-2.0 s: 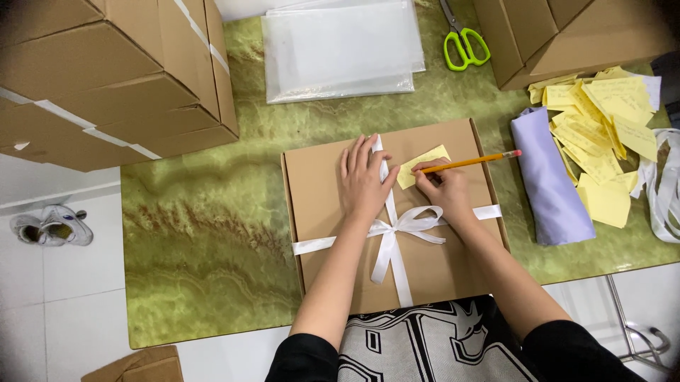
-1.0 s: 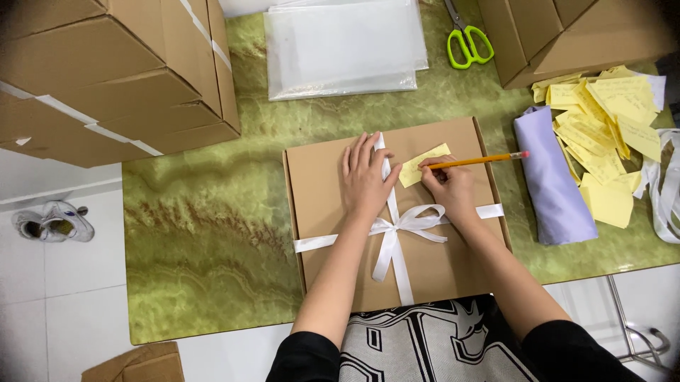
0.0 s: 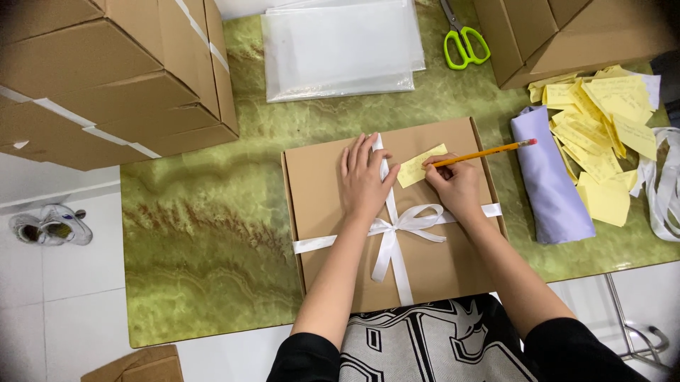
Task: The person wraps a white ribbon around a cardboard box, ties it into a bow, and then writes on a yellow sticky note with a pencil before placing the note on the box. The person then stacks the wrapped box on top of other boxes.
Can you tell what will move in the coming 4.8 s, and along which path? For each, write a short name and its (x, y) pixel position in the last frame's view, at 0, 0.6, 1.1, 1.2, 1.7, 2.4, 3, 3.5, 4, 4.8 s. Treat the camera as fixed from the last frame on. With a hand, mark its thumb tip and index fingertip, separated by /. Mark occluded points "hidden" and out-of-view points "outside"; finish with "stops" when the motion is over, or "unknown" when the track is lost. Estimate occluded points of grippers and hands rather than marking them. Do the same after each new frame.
orange pencil: (479, 155) (484, 158) (487, 160) (486, 161) (485, 160) (492, 157) (496, 152) (499, 155) (500, 152) (579, 152)
right hand: (429, 167)/(425, 164) (433, 165)/(429, 162) (435, 164)/(431, 161) (436, 164)/(432, 161) (435, 164)/(431, 160) (441, 161)/(437, 159) (444, 159)/(440, 156) (445, 159)/(441, 157) (447, 158)/(443, 155) (549, 174)/(547, 180)

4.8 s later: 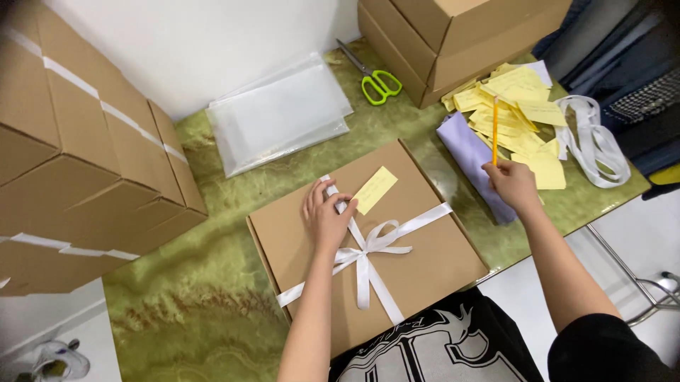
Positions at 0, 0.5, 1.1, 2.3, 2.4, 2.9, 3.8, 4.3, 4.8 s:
yellow sticky note: (374, 190) (374, 190) (371, 194) (370, 218) (366, 223) (360, 229) (357, 237) (360, 232) (363, 230)
left hand: (355, 204)/(350, 201) (355, 200)/(351, 202) (350, 206)/(345, 207) (347, 204)/(345, 201) (344, 206)/(342, 202) (339, 234)/(330, 219) (352, 246)/(349, 234) (354, 248)/(348, 234) (346, 247)/(345, 238)
right hand: (483, 165)/(486, 170) (501, 162)/(508, 149) (390, 177)/(388, 166) (391, 210)/(391, 205) (383, 213)/(384, 210) (378, 218)/(381, 215) (365, 239)/(364, 227) (380, 225)/(378, 216) (386, 213)/(384, 205)

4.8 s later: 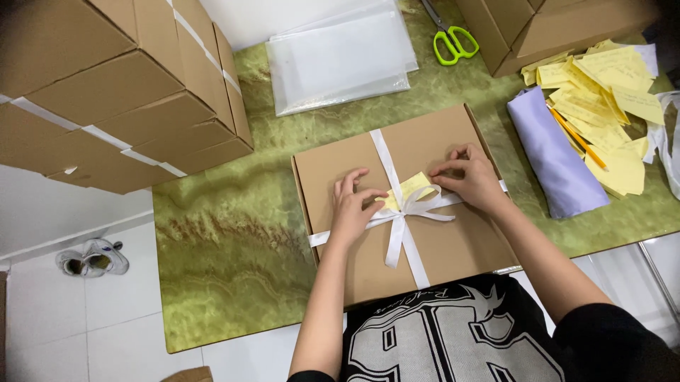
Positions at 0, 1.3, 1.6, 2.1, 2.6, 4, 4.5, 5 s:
yellow sticky note: (407, 191) outside stops
cardboard box with white ribbon bow: (402, 205) (406, 204) (411, 207) (420, 142) outside outside outside outside
left hand: (382, 205)/(384, 197) (318, 236)/(315, 235) (316, 240)/(327, 244) (275, 212)/(295, 201) outside outside outside outside
right hand: (431, 181)/(431, 172) (509, 214)/(502, 215) (529, 225)/(515, 207) (597, 157)/(557, 113) outside outside outside outside

